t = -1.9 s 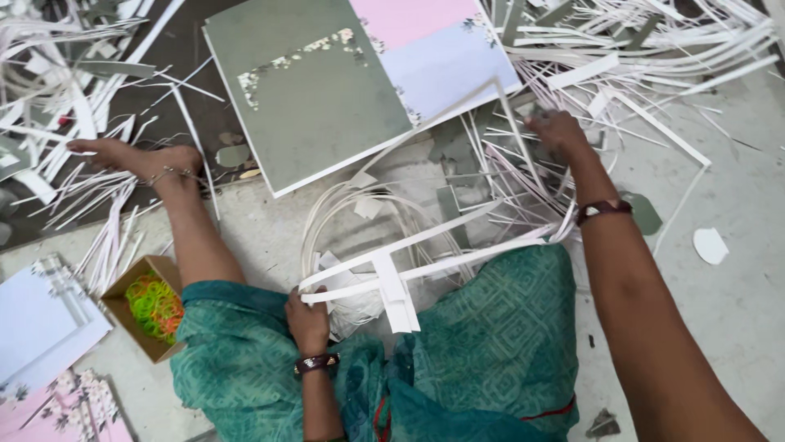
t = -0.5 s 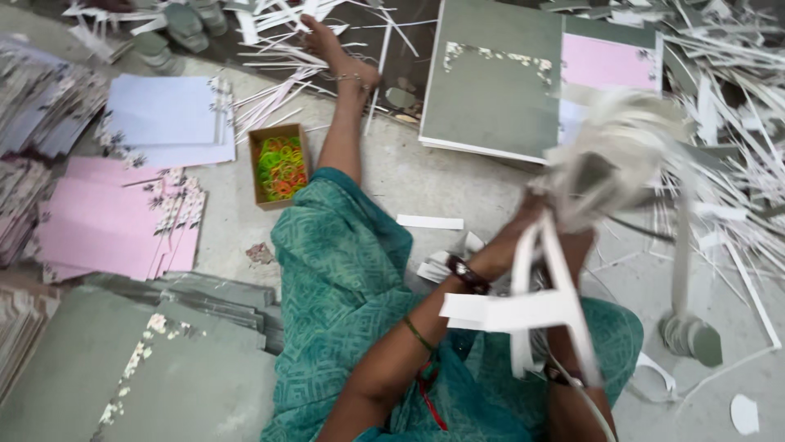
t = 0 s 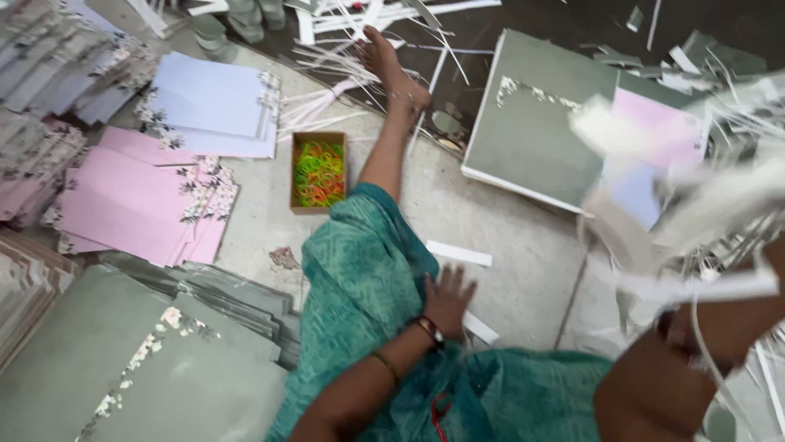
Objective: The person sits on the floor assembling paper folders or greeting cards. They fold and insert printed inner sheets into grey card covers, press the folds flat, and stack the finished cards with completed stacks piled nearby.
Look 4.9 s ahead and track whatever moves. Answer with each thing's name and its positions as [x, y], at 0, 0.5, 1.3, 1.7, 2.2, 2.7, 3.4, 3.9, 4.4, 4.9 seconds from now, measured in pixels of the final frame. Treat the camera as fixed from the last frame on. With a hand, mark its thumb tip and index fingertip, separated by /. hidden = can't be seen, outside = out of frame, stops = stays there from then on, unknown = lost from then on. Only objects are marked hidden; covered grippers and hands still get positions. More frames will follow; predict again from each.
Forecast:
bundle of white paper trimmings: [687, 203] [403, 15] [381, 18] [370, 19] stops
wide white paper strip: [460, 254] [460, 254] [469, 295] [457, 308] [418, 73] [448, 115] stops
wide white paper strip: [480, 328] [480, 328] [530, 307] [517, 319] [464, 95] hidden hidden hidden hidden hidden
stack of green, pink and blue printed sheets: [583, 133] [583, 133] [583, 133] [583, 133] [583, 133] [565, 172] [566, 170] [575, 205] [520, 309] [512, 311]
left hand: [467, 325]/[475, 273] [462, 290]/[465, 246] [448, 304]/[447, 285] [429, 315]/[433, 297] [420, 103]/[409, 74] [436, 185]/[424, 176] [416, 167]/[406, 168] [402, 171]/[401, 168] [331, 297]/[324, 278] [399, 222]/[386, 201]
right hand: [753, 192]/[775, 165] [464, 25]/[476, 13] [613, 299]/[610, 295] [558, 286]/[554, 283] [630, 265]/[663, 268] [664, 264]/[678, 257] [655, 231]/[650, 226] [619, 306]/[640, 301] outside/[588, 430] [663, 368]/[666, 374]

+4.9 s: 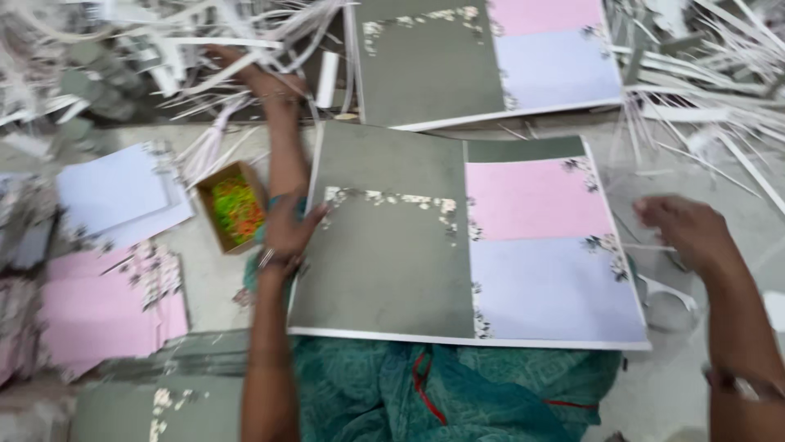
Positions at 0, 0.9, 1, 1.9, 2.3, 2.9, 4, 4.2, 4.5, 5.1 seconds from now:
stack of green, pink and blue printed sheets: [466, 236] [539, 73] [532, 110] [533, 168] [549, 154] [431, 289] [417, 295] [420, 301] [421, 301] [411, 310]
left hand: [322, 209]/[304, 195] [263, 109]/[256, 91] [283, 129]/[277, 112] [314, 172]/[307, 148] [319, 146]/[301, 117] [252, 231]/[252, 221] [484, 189]/[473, 177] [490, 193]/[481, 181] [484, 188]/[475, 179] [474, 201]/[461, 195]
right hand: [639, 217]/[649, 220] outside [773, 118]/[773, 109] [752, 172]/[764, 138] outside [583, 150]/[580, 155] [510, 179]/[525, 126] [513, 189]/[491, 157] [503, 181]/[503, 172] [487, 185]/[491, 180]

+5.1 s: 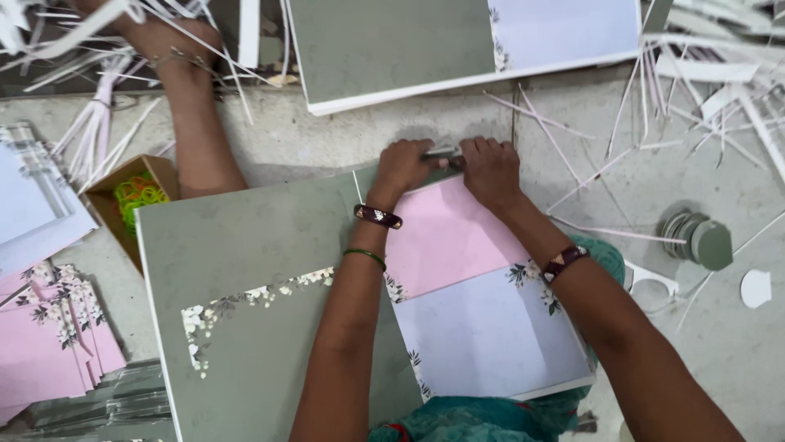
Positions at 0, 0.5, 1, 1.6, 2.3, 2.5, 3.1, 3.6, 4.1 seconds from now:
stack of green, pink and blue printed sheets: [378, 301] [374, 301] [384, 294] [387, 300] [387, 300] [386, 299] [382, 285] stops
bunch of round green die-cut tags: [472, 153] [532, 101] [436, 147] [421, 155] [470, 106] [545, 77] [422, 188] [402, 214] [416, 218]
left hand: [446, 166]/[432, 157] [444, 161]/[431, 150] [424, 164]/[430, 143] [410, 157]/[413, 144] [413, 156]/[404, 147] [409, 155]/[399, 143] [408, 204]/[407, 187] [391, 215]/[388, 197] [405, 214]/[406, 199]
right hand: [461, 151]/[467, 146] [521, 91]/[516, 90] [439, 158]/[434, 136] [432, 187]/[418, 168] [478, 93]/[476, 85] [564, 78]/[548, 68] [433, 184]/[429, 173] [425, 240]/[412, 217] [417, 239]/[411, 202]

